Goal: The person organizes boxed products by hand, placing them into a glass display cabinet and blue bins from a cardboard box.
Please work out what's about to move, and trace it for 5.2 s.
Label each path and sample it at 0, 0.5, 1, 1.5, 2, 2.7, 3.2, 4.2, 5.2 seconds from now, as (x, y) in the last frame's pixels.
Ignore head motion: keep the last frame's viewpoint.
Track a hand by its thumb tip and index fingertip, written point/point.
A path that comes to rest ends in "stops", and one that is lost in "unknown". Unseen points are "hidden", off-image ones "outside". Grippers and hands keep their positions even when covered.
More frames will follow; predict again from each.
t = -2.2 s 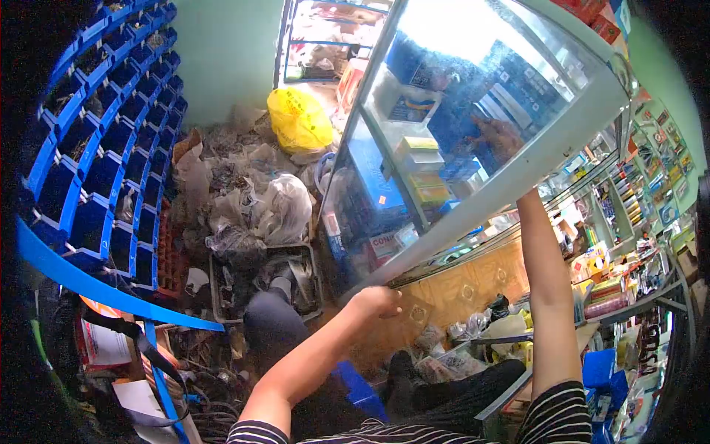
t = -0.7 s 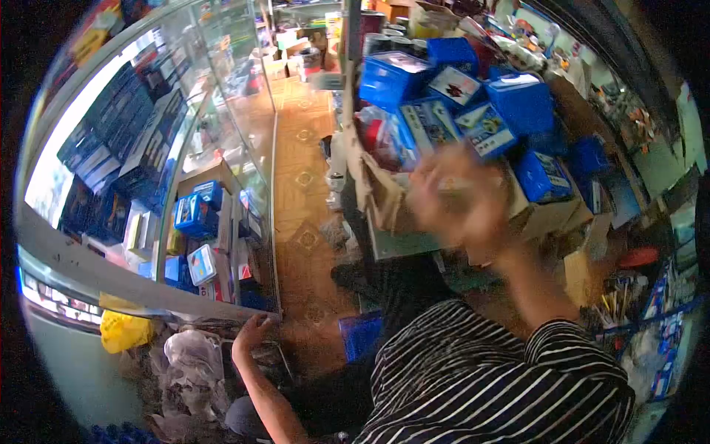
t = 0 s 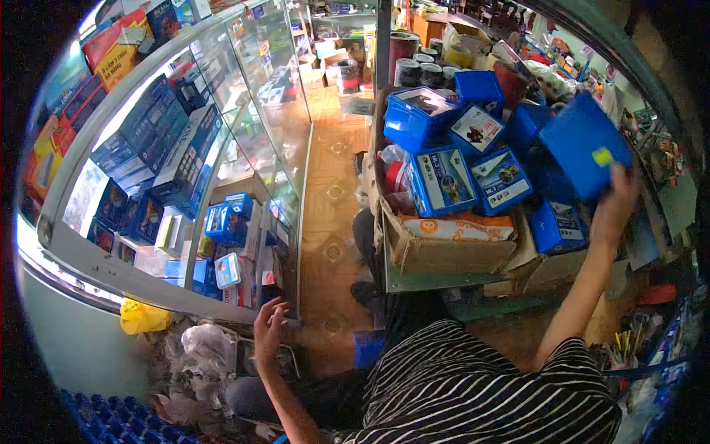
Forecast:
blue LED headlamp box: (586, 144) (252, 306) (167, 244) (131, 251) (121, 251) (115, 246) stops
blue plastic box with picture label: (558, 228) (558, 228) (558, 228) (558, 228) (558, 228) (558, 228) (558, 228) (610, 177) (545, 230)
left hand: (282, 309)/(281, 299) (291, 334)/(219, 304) (203, 258)/(155, 257) (214, 244)/(176, 236) (149, 234)/(131, 261) (143, 242)/(130, 267) (272, 261)/(269, 241) (309, 314)/(302, 307) (304, 310)/(298, 303)
right hand: (610, 159)/(614, 142) (297, 295)/(298, 239) (198, 248)/(208, 203) (159, 271)/(149, 237) (189, 249)/(192, 232) (159, 241)/(145, 222) (279, 283)/(272, 268) (630, 189)/(626, 168) (477, 137)/(484, 96)

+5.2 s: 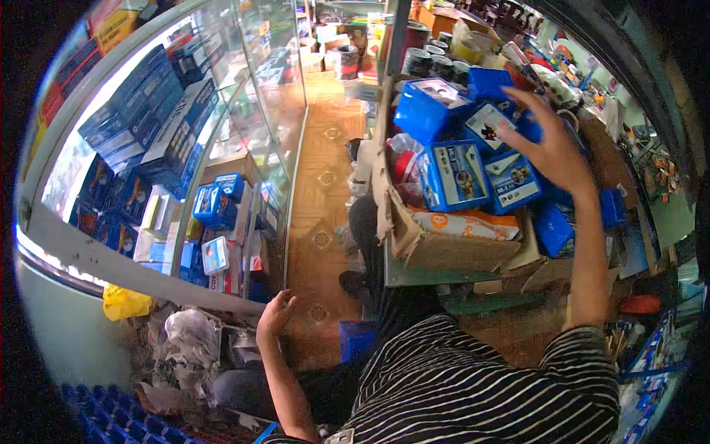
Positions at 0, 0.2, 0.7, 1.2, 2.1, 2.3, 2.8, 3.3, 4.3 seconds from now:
blue headlamp box with glossy lid: (430, 109) (429, 111) (429, 97) (140, 170) (88, 237) (91, 227) (107, 193) stops
blue headlamp box: hidden hidden hidden hidden hidden hidden hidden (545, 133) (555, 99)
left hand: (296, 299)/(289, 292) (290, 301)/(283, 294) (293, 299)/(287, 292) (281, 293)/(276, 290) (274, 296)/(271, 295) (276, 298)/(272, 291) (286, 304)/(281, 295) stops
right hand: (504, 134)/(511, 94) (437, 127)/(444, 90) (420, 91)/(418, 57) (118, 193)/(104, 160) (89, 247)/(63, 226) (149, 223)/(142, 202) (494, 152)/(476, 101) (525, 131)/(528, 95) (566, 101)/(583, 74)

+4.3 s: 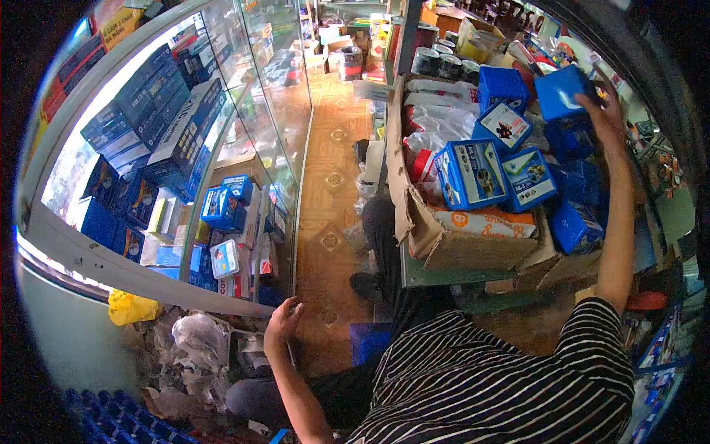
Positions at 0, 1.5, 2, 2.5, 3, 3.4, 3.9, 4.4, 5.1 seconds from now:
blue headlamp box: (564, 94) (93, 197) hidden hidden hidden (114, 189) stops
blue headlamp box with orange picture: (503, 88) (503, 88) (503, 88) (503, 88) (503, 88) (507, 96) (498, 59) (175, 191) (155, 197)
left hand: (301, 305)/(296, 297) (258, 300)/(256, 298) (272, 297)/(262, 286) (270, 294)/(265, 287) (337, 242)/(328, 236) (542, 100)/(506, 71) (527, 70)/(478, 27) (156, 191)/(162, 205) (161, 204)/(150, 220)
right hand: (576, 96)/(591, 69) (112, 203)/(89, 165) (118, 192)/(112, 157) (192, 203)/(196, 199) (353, 307)/(352, 298) (350, 325)/(345, 314) (343, 313)/(337, 301) (336, 323)/(326, 314) (332, 323)/(324, 316)

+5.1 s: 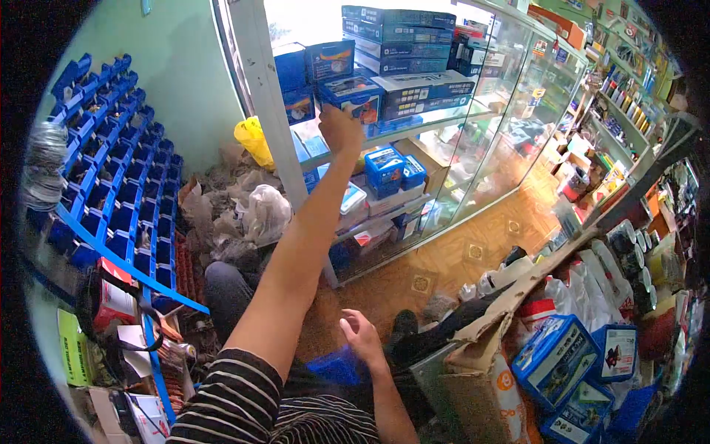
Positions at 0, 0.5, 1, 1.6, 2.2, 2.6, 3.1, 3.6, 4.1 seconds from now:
blue headlamp box: (331, 60) (335, 58) (348, 55) (350, 56) (349, 54) (462, 97) hidden hidden hidden
blue headlamp box: (632, 408) (632, 408) (632, 408) (632, 408) (632, 408) (632, 408) (632, 408) (637, 410) (674, 359)
left hand: (350, 110)/(332, 109) (351, 73)/(323, 53) (349, 68)/(340, 40) (342, 69)/(348, 44) (341, 69)/(359, 47) (592, 210)/(587, 182) (645, 383)/(653, 359) (367, 240)/(381, 247) (340, 207)/(354, 216)
right hand: (342, 320)/(345, 310) (342, 320)/(344, 310) (341, 321)/(343, 312) (340, 323)/(342, 315) (340, 325)/(343, 317) (346, 325)/(348, 317) (360, 395)/(361, 374) unknown

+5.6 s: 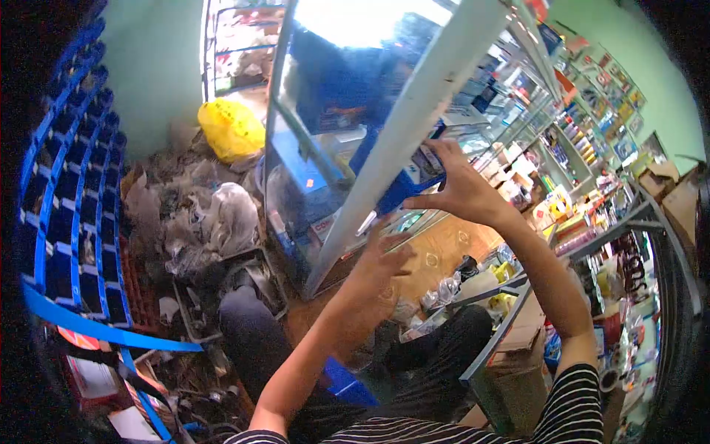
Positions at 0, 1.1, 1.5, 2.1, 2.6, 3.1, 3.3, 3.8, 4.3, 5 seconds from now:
blue headlamp box: (397, 169) (444, 128) (378, 97) hidden hidden hidden hidden (412, 73) hidden hidden
blue plastic box: hidden hidden hidden hidden hidden outside outside (622, 378) (456, 115) (384, 112)
left hand: (412, 262)/(404, 228) (400, 215)/(409, 203) (393, 232)/(393, 214) (394, 240)/(391, 215) (396, 257)/(402, 252) (386, 258)/(393, 252) (382, 257)/(388, 250) (388, 260)/(393, 260) (410, 276)/(410, 267) (398, 271)/(398, 266)
right hand: (413, 203)/(424, 140) (456, 154)/(471, 100) (402, 129)/(397, 92) (395, 144)/(379, 125) (589, 324)/(594, 313) outside outside (613, 397)/(647, 383) (440, 135)/(463, 85) (405, 112)/(408, 90)

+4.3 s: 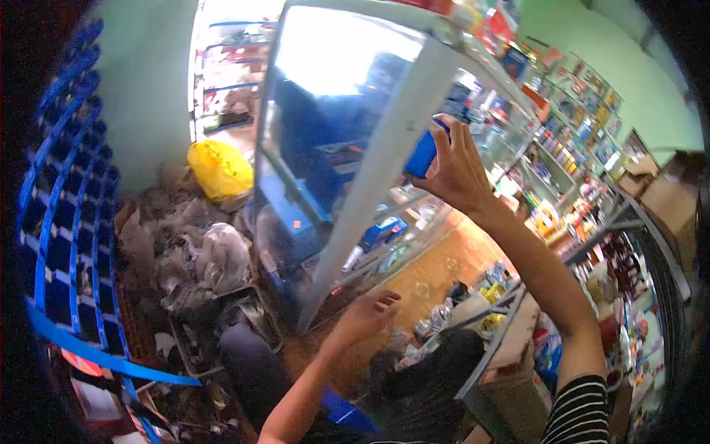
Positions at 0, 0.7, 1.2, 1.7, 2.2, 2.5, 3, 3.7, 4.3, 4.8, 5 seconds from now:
blue plastic box: (427, 150) (356, 153) (355, 138) (340, 154) (341, 149) (343, 144) hidden hidden hidden hidden hidden
small blue plastic box: hidden hidden hidden hidden hidden hidden hidden hidden outside (624, 420) (619, 389)
left hand: (396, 306)/(396, 298) (383, 303)/(384, 298) (396, 308)/(396, 303) (389, 314)/(386, 302) (384, 320)/(383, 308) (381, 323)/(380, 311) (380, 326)/(379, 316) (379, 331)/(375, 325) (370, 326)/(365, 321) (389, 333)/(386, 326) (370, 326)/(368, 319)
right hand: (412, 172)/(430, 122) (378, 152)/(380, 132) (387, 169)/(390, 135) (341, 156)/(365, 142) (356, 139)/(369, 115) (371, 142)/(372, 115) (448, 195)/(444, 154) (594, 437)/(609, 421) outside (620, 429)/(638, 412) (614, 402)/(635, 372)

